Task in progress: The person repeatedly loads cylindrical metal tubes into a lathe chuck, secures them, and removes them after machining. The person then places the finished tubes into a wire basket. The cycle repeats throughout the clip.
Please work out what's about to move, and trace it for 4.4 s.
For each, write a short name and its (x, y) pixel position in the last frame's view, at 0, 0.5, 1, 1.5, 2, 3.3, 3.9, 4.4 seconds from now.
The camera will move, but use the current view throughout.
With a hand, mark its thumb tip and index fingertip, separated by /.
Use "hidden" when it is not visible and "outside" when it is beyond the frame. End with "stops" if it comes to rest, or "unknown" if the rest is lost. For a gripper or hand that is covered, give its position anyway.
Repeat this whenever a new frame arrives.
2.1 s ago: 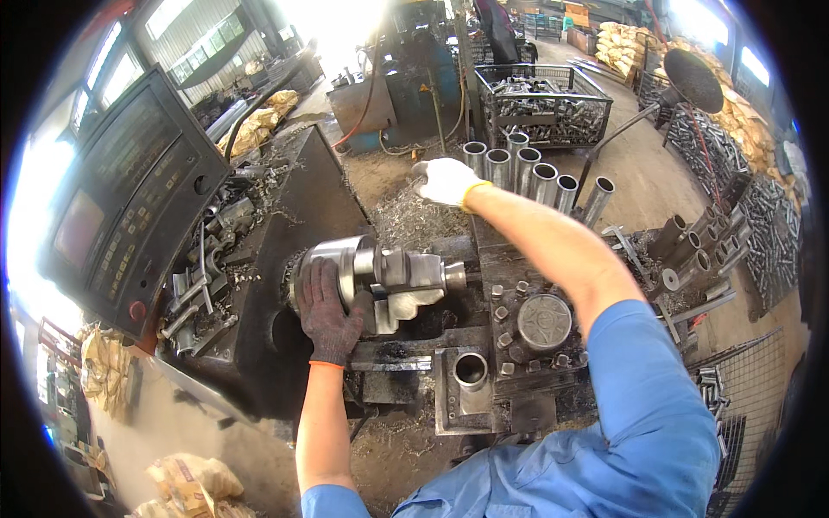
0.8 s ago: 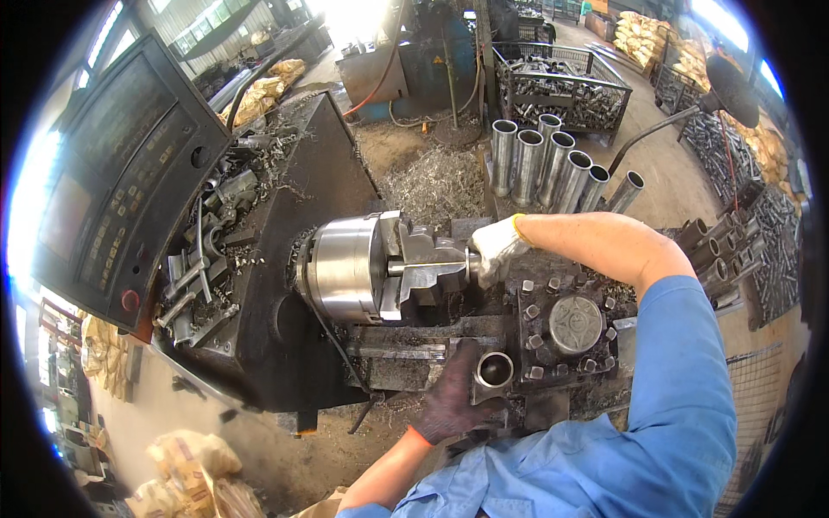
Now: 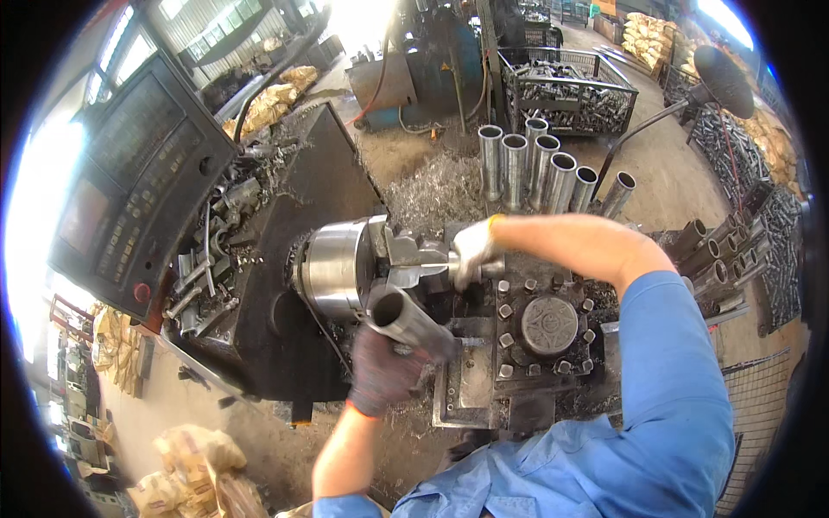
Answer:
steel tube: (469, 265) (524, 222) (451, 432) (488, 423) (547, 416) stops
steel tube: (409, 324) (472, 369) (472, 374) (472, 374) (454, 359) (433, 364) (462, 266) (472, 263)
curved metal sleeve half: hidden (505, 215) (433, 429) (444, 423) (444, 423) (475, 343) (468, 259) (474, 254)
curved metal sleeve half: hidden (505, 226) (437, 418) (420, 440) hidden (461, 388) (467, 274) (473, 270)
left hand: (433, 343)/(409, 306) (482, 388)/(457, 349) (442, 411)/(441, 393) (401, 411)/(419, 403) (462, 357)/(444, 327) (441, 333)/(462, 316) (366, 410)/(371, 410) (300, 425)/(309, 428)
right hand: (473, 283)/(487, 277) (537, 257)/(538, 205) (470, 458)/(490, 425) (486, 456)/(497, 420) (521, 452)/(527, 437) (469, 408)/(473, 323) (488, 288)/(491, 263) (507, 279)/(515, 264)

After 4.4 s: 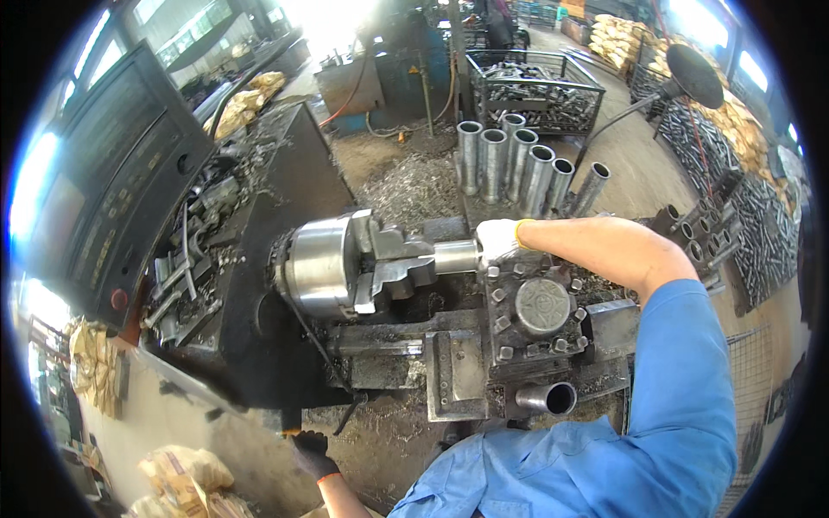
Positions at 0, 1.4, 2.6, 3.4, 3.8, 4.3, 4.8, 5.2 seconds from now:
steel tube: (547, 398) (547, 398) outside hidden hidden hidden hidden hidden
left hand: (287, 435)/(297, 438) (160, 260)/(133, 239) outside outside unknown
right hand: (489, 270)/(495, 256) (625, 367)/(632, 344) outside unknown

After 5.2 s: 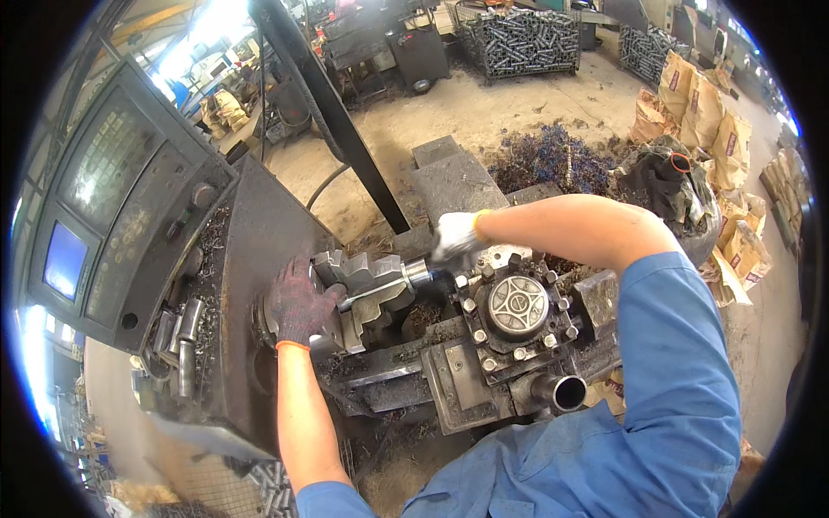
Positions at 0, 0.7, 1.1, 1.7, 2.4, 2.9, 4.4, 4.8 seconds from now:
steel tube: (554, 392) (554, 392) (554, 392) (554, 392) (556, 390) (406, 435) (386, 281) (411, 274)
steel tube: (414, 273) (408, 277) (447, 230) (461, 401) hidden hidden hidden hidden
curved metal sleeve half: hidden hidden (448, 222) (472, 399) (478, 404) (464, 394) (384, 269) hidden
curved metal sleeve half: hidden hidden (456, 238) (464, 412) (453, 437) (404, 436) (394, 289) hidden
left hand: (335, 291)/(302, 249) (327, 295)/(298, 267) (338, 281)/(304, 253) (449, 399)/(452, 389) (420, 412)/(453, 402) (392, 398)/(410, 395) (310, 479)/(322, 474) (303, 481)/(303, 478)
right hand: (453, 255)/(459, 259) (447, 287)/(452, 265) (491, 255)/(485, 210) (483, 434)/(501, 422) (553, 398)/(567, 363) (462, 413)/(474, 388) (429, 282)/(411, 251) (473, 255)/(453, 216)

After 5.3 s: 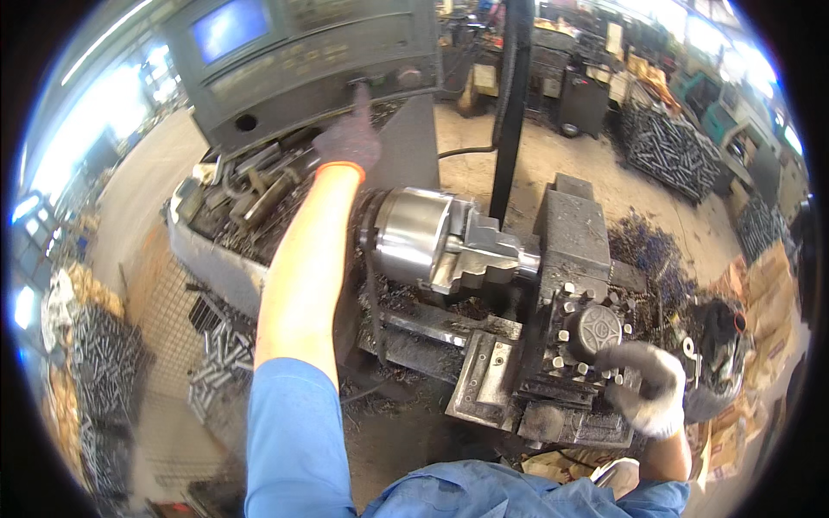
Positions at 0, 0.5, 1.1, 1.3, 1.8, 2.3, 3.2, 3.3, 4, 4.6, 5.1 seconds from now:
steel tube: hidden hidden hidden hidden hidden hidden (172, 388) (170, 391) outside hidden hidden
steel tube: hidden hidden hidden hidden hidden hidden (175, 390) (174, 393) outside hidden hidden
left hand: (374, 128)/(353, 81) outside unknown
right hand: (613, 394)/(607, 359) (362, 497)/(356, 490) outside outside (241, 441)/(243, 438) (203, 390)/(202, 384) (176, 377)/(179, 376) (174, 379)/(178, 378) outside unknown

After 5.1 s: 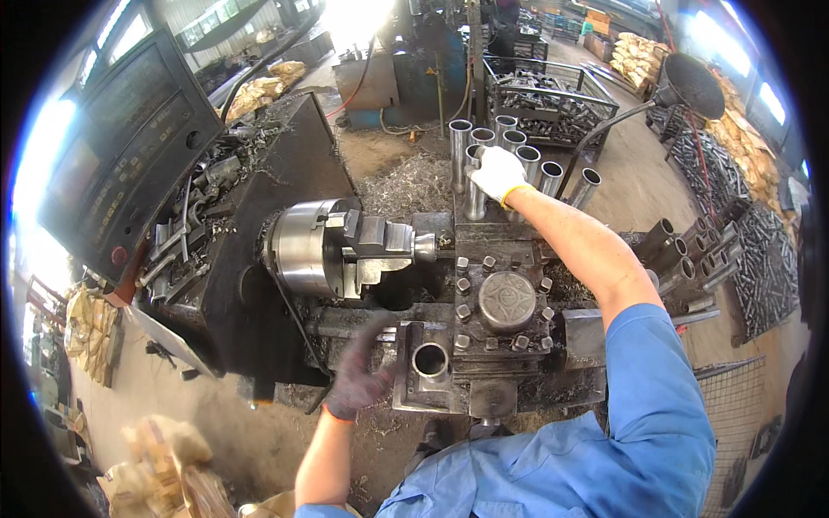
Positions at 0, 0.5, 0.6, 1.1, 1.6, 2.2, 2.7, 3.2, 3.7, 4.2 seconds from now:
steel tube: (421, 246) (421, 246) (421, 246) (419, 244) (428, 245) (439, 249) (456, 248) (450, 247) (477, 192) (404, 409)
curved metal sleeve half: hidden hidden hidden hidden hidden hidden (451, 246) (436, 247) (482, 182) (421, 400)
curved metal sleeve half: hidden hidden hidden hidden hidden hidden (451, 260) (437, 261) (475, 205) (411, 410)
left hand: (403, 357)/(382, 311) (343, 260)/(313, 225) unknown
right hand: (472, 171)/(480, 161) (506, 266)/(512, 257) (490, 236)/(496, 225) (440, 268)/(440, 242) (446, 263)/(447, 263) (442, 262)/(451, 259) (471, 267)/(465, 259) (443, 272)/(445, 256) (495, 235)/(512, 190) (432, 442)/(452, 436)

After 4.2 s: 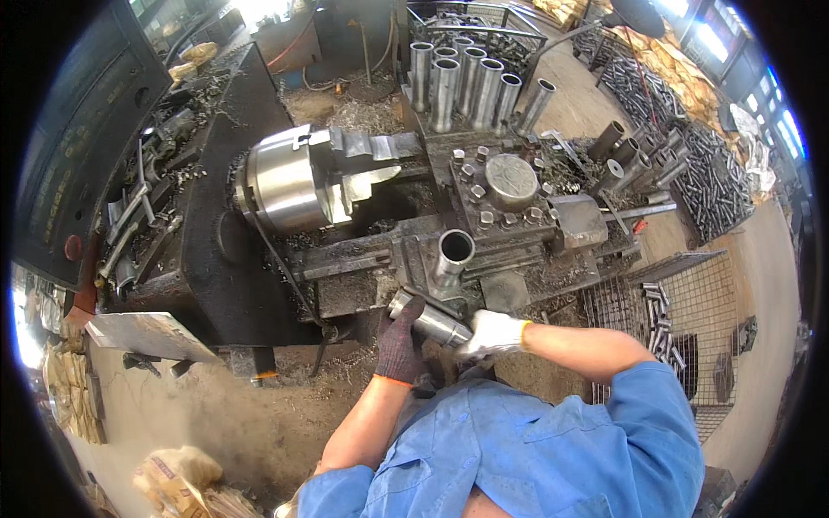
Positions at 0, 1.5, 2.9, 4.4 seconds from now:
steel tube: (431, 321) (529, 275) (529, 275) (508, 298)
steel tube: (452, 258) (373, 269) (377, 156) (408, 161)
curved metal sleeve half: (437, 315) (386, 270) hidden hidden
curved metal sleeve half: (429, 329) (373, 286) hidden hidden
left hand: (416, 302)/(414, 293) (319, 276)/(354, 247) (250, 392)/(268, 396) (441, 432)/(430, 428)
right hand: (460, 356)/(474, 347) (392, 315)/(399, 282) (410, 173)/(390, 144) (492, 321)/(488, 298)

